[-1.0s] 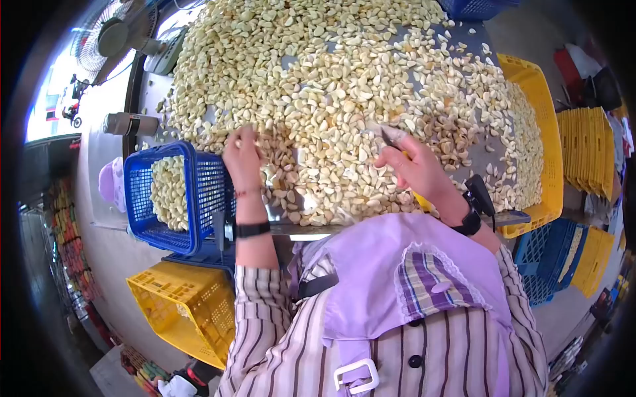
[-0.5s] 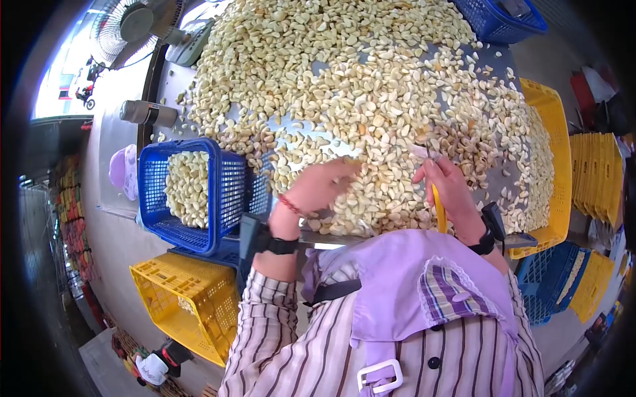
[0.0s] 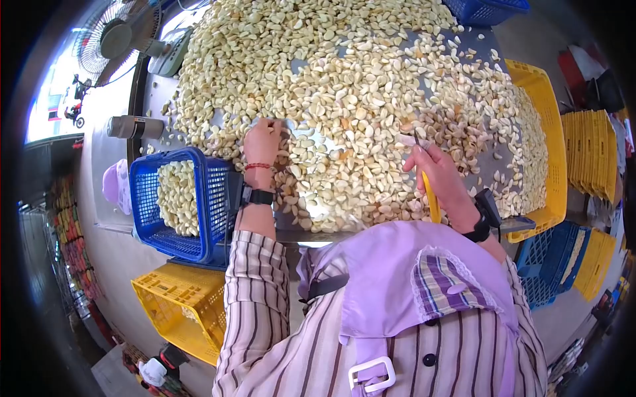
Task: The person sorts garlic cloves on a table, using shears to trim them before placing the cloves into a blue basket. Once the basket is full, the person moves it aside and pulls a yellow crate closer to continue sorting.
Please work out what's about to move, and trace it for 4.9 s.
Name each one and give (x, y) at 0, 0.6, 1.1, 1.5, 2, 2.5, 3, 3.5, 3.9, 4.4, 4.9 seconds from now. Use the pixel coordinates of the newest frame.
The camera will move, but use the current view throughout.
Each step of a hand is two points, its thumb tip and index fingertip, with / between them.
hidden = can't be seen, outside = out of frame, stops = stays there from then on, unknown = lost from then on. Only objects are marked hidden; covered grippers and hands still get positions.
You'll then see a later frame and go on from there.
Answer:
yellow-handled trimming knife: (426, 179) (423, 179) (399, 193) (402, 199) (424, 180) (421, 188) (415, 185) (419, 186) (421, 184) (423, 181) (431, 182)
handful of garlic cloves: (268, 130) (288, 173) (352, 185) (371, 197) (159, 208) hidden hidden hidden hidden hidden hidden
handful of garlic cloves: hidden hidden hidden hidden hidden hidden (258, 167) (267, 166) (286, 152) (285, 138) (280, 146)
left hand: (279, 121)/(272, 123) (301, 171)/(286, 172) (341, 185)/(345, 175) (365, 194)/(366, 191) (154, 205)/(157, 188) (308, 141)/(302, 136) (264, 162)/(258, 164) (282, 164)/(267, 164) (294, 152)/(288, 146) (296, 136)/(293, 134) (274, 135)/(284, 134)
right hand: (415, 151)/(407, 154) (414, 150)/(403, 152) (378, 201)/(367, 163) (384, 207)/(367, 183) (417, 153)/(404, 159) (409, 159)/(401, 154) (404, 157)/(398, 167) (408, 159)/(400, 165) (413, 157)/(402, 160) (414, 155)/(405, 159) (422, 153)/(412, 158)

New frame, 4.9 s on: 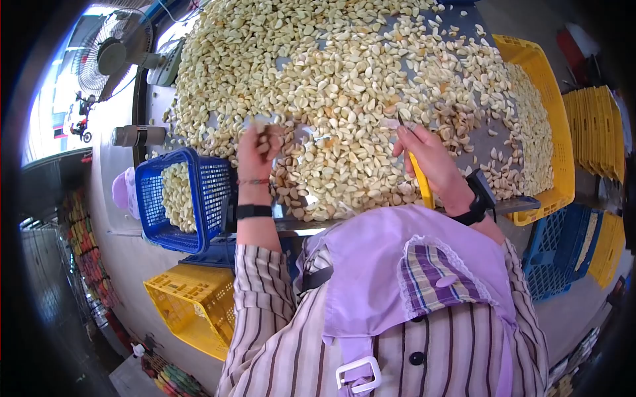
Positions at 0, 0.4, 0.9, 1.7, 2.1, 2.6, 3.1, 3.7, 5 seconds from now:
yellow-handled trimming knife: (413, 161) (407, 162) (409, 163) (413, 160) (411, 161) (418, 158) (430, 180) (408, 161) (442, 149)
handful of garlic cloves: (263, 139) (280, 154) (245, 160) (294, 190) (316, 175) (134, 206) hidden hidden hidden
left hand: (257, 128)/(267, 127) (287, 154)/(284, 146) (242, 161)/(251, 151) (303, 187)/(305, 183) (327, 170)/(324, 164) (143, 185)/(140, 186) (366, 156)/(360, 149) (355, 152)/(362, 136) (295, 124)/(306, 110)
right hand: (400, 130)/(393, 138) (392, 133)/(388, 145) (395, 135)/(392, 148) (399, 129)/(396, 145) (397, 132)/(395, 147) (406, 126)/(402, 142) (413, 128)/(408, 138) (391, 142)/(382, 128) (437, 114)/(428, 126)

